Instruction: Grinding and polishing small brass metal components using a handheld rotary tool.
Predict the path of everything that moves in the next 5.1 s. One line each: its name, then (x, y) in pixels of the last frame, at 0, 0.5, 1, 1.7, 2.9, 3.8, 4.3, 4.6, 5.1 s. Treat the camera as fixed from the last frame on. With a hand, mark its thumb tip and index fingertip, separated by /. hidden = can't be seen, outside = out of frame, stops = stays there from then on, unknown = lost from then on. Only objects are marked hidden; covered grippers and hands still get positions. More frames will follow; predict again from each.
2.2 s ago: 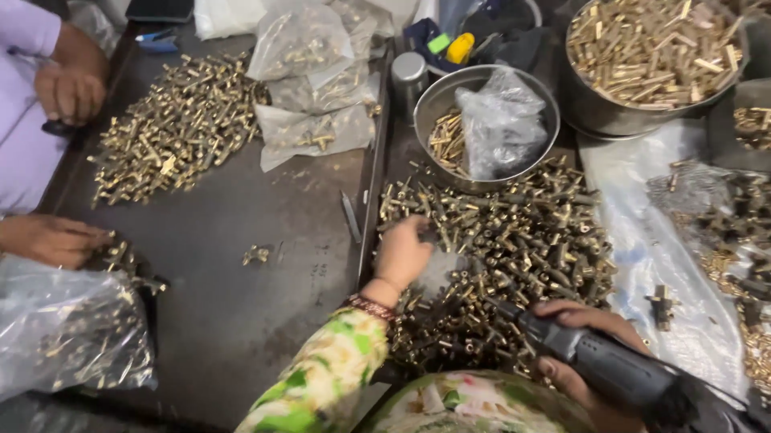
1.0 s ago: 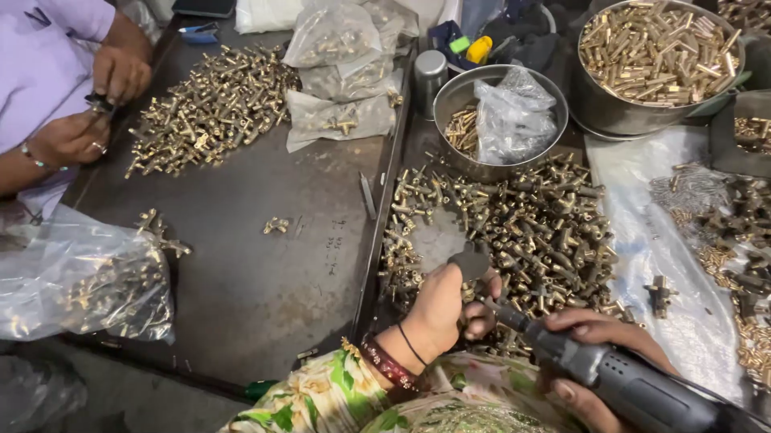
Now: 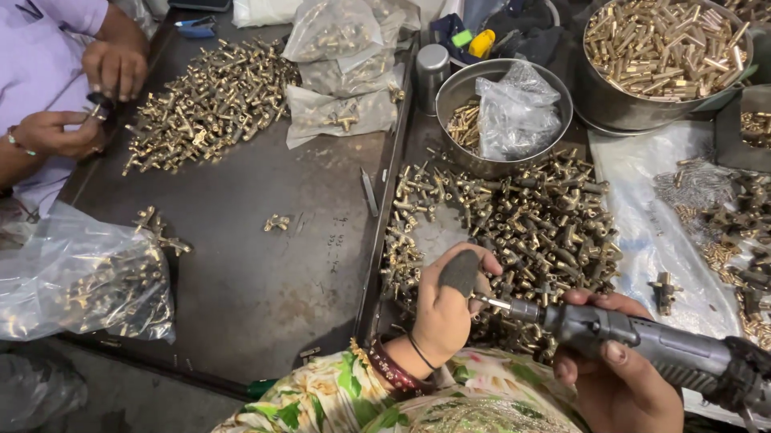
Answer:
handheld rotary tool: (657, 349) (653, 363) (651, 369) (622, 389) (627, 390) (625, 383) (620, 378) (591, 373) (580, 373)
small brass cross fitting: (475, 295) (475, 296) (472, 293) (471, 295) (467, 295) (470, 299) (465, 294) (389, 274) (295, 250)
left hand: (467, 257)/(493, 272) (472, 266)/(493, 271) (466, 249)/(495, 270) (468, 275)/(501, 274) (475, 253)/(508, 288) (471, 279)/(500, 276) (457, 276)/(481, 278) (343, 247)/(336, 243) (469, 205)/(452, 180)
right hand: (614, 351)/(604, 302) (598, 374)/(600, 316) (590, 378)/(602, 323) (562, 388)/(585, 345) (576, 401)/(590, 347) (564, 389)/(579, 337) (559, 389)/(568, 336) (534, 379)/(545, 335) (565, 375)/(552, 349)

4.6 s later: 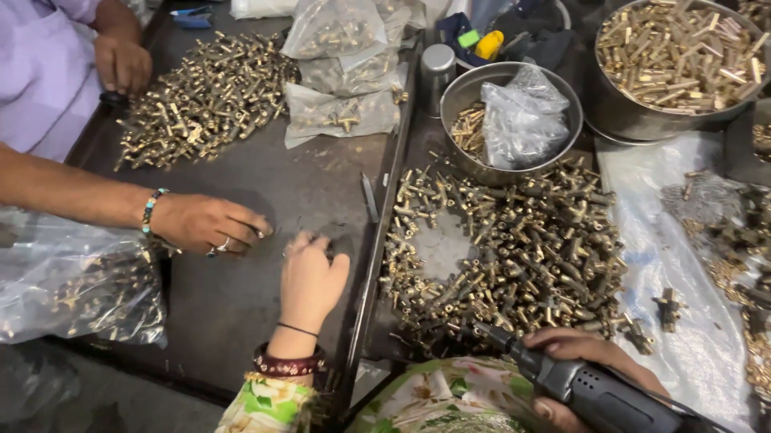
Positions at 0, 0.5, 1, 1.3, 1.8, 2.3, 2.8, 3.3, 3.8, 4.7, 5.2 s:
handheld rotary tool: (596, 395) (582, 391) (588, 382) (591, 396) (582, 409) (634, 412) (627, 371) (672, 401) outside (535, 409) (642, 414)
small brass cross fitting: (391, 284) (295, 252) stops
small brass cross fitting: hidden hidden hidden hidden hidden (454, 215) (473, 291) (476, 301) (476, 317) (476, 316) (477, 298)
left hand: (344, 250)/(336, 245) (474, 209)/(457, 183) (468, 234)/(472, 195) (458, 282)/(465, 243) (440, 242)/(445, 217) (445, 214)/(468, 199) (477, 257)/(477, 280) (478, 250)/(503, 291) (494, 283)/(515, 315) (501, 286)/(519, 315) (494, 261)/(517, 289)
right hand: (536, 397)/(549, 352) (567, 392)/(555, 364) (531, 393)/(541, 352) (530, 404)/(540, 363) (592, 417)/(569, 387) (654, 406)/(621, 384) (561, 371)/(578, 317) (596, 404)/(612, 347) outside/(599, 387) outside/(550, 426) (644, 412)/(616, 390)

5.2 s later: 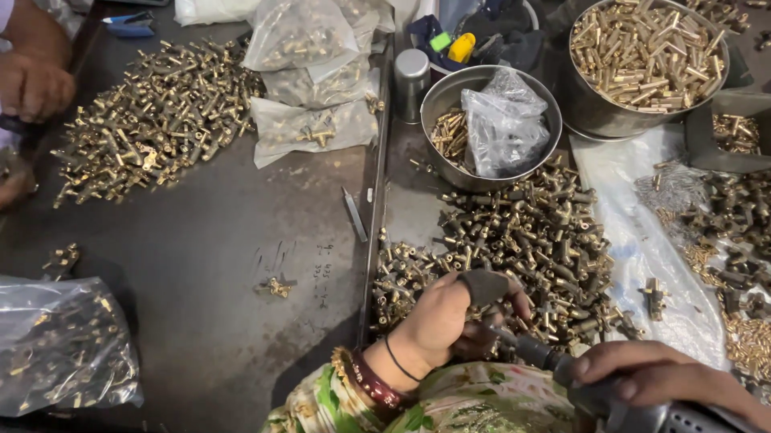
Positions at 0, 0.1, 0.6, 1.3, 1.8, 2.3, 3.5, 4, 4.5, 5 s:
handheld rotary tool: (657, 415) (657, 404) (664, 396) (559, 417) outside outside (564, 425) (556, 413) (601, 393) (527, 415)
small brass cross fitting: (479, 315) (481, 311) (478, 306) (476, 330) (476, 358) (476, 344) (485, 347) (479, 338) (456, 306) (498, 317)
left hand: (493, 275)/(518, 301) (494, 272)/(519, 309) (490, 264)/(517, 299) (498, 296)/(523, 333) (502, 332)/(524, 364) (494, 296)/(524, 342) (502, 315)/(531, 335) (489, 303)/(518, 323) (462, 276)/(492, 291) (485, 281)/(512, 278)
right hand: (657, 412)/(629, 394) (657, 395)/(627, 383) (683, 391)/(634, 362) outside outside outside/(639, 427) outside outside (567, 371)/(552, 345) (506, 345)/(509, 304)

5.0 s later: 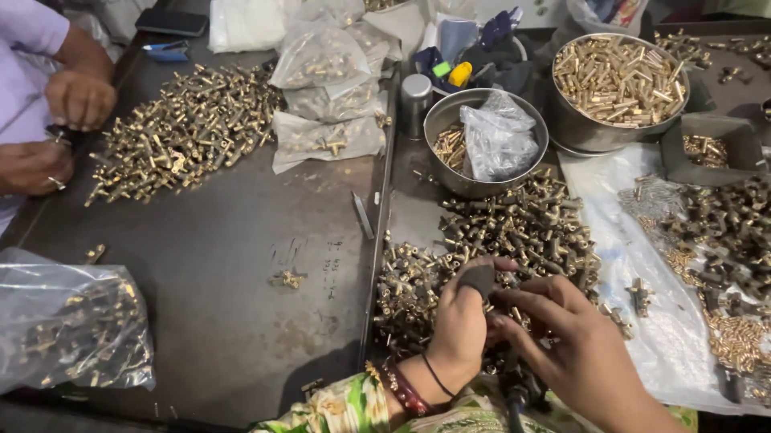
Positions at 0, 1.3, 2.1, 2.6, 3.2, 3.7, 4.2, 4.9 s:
handheld rotary tool: (520, 385) (520, 385) (653, 374) (672, 402) outside outside (651, 402) (647, 379)
small brass cross fitting: (493, 303) (518, 320) (473, 307) (487, 323) (485, 332) (488, 340) (259, 242) (194, 197)
left hand: (480, 271)/(505, 268) (511, 296)/(535, 292) (476, 275)/(496, 299) (482, 279)/(514, 311) (491, 301)/(517, 316) (501, 308)/(523, 328) (346, 243)/(347, 222) (434, 222)/(449, 206)
right hand: (501, 327)/(502, 290) (521, 347)/(525, 332) (555, 367)/(566, 324) (591, 409)/(619, 362) (587, 430)/(615, 390) outside (584, 395)/(601, 364) (603, 380)/(607, 355)

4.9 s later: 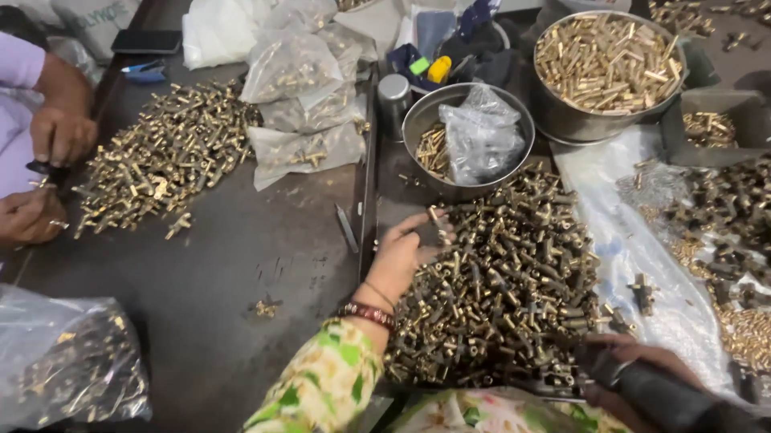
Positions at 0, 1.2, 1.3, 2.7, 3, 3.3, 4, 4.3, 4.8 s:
handheld rotary tool: (657, 387) (638, 369) (639, 367) (648, 376) (648, 377) (650, 383) (609, 400) (604, 409) (614, 393)
small brass cross fitting: (441, 226) (452, 347) (450, 346) (449, 351) (448, 355) (454, 355) (232, 251) (178, 246) (178, 246)
left hand: (424, 231)/(440, 213) (454, 296)/(487, 318) (454, 296)/(490, 315) (453, 296)/(486, 333) (460, 304)/(497, 333) (463, 308)/(493, 319) (400, 270)/(405, 249) (412, 264)/(414, 257) (444, 297)/(453, 297)
right hand: (613, 386)/(616, 360) (615, 392)/(608, 333) (615, 388)/(608, 334) (619, 403)/(608, 338) (618, 403)/(606, 341) (615, 408)/(605, 341) (544, 416)/(551, 367) (540, 425)/(546, 379) (549, 405)/(559, 356)

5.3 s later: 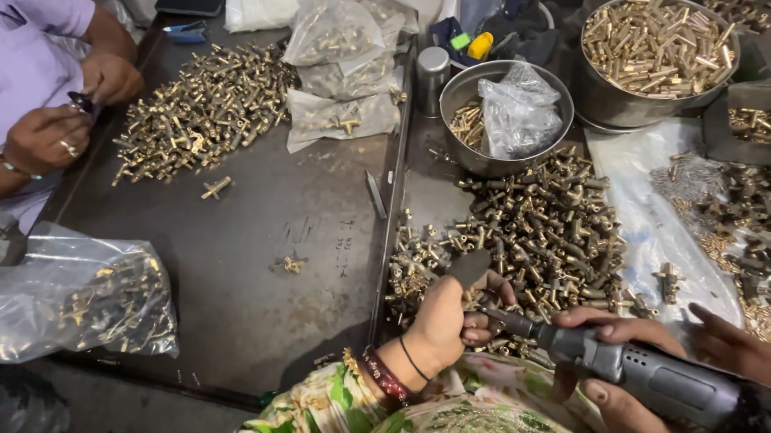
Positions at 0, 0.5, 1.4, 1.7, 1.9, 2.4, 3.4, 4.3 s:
handheld rotary tool: (651, 376) (657, 385) (616, 416) (596, 413) (601, 414) (602, 404) (611, 398) (630, 388)
small brass cross fitting: (475, 298) (471, 303) (283, 216) (234, 193) stops
left hand: (478, 258)/(500, 295) (480, 269)/(510, 301) (389, 229)/(383, 240) (428, 250)/(427, 237) (428, 237)/(427, 230) (442, 233)/(448, 225) (483, 275)/(484, 282) (492, 273)/(506, 307)
right hand: (587, 384)/(604, 336) (587, 390)/(605, 343) (614, 418)/(596, 398) (599, 417)/(574, 395) (594, 414)/(573, 394) (574, 421)/(566, 384) (553, 404)/(569, 364) (574, 392)/(592, 351)

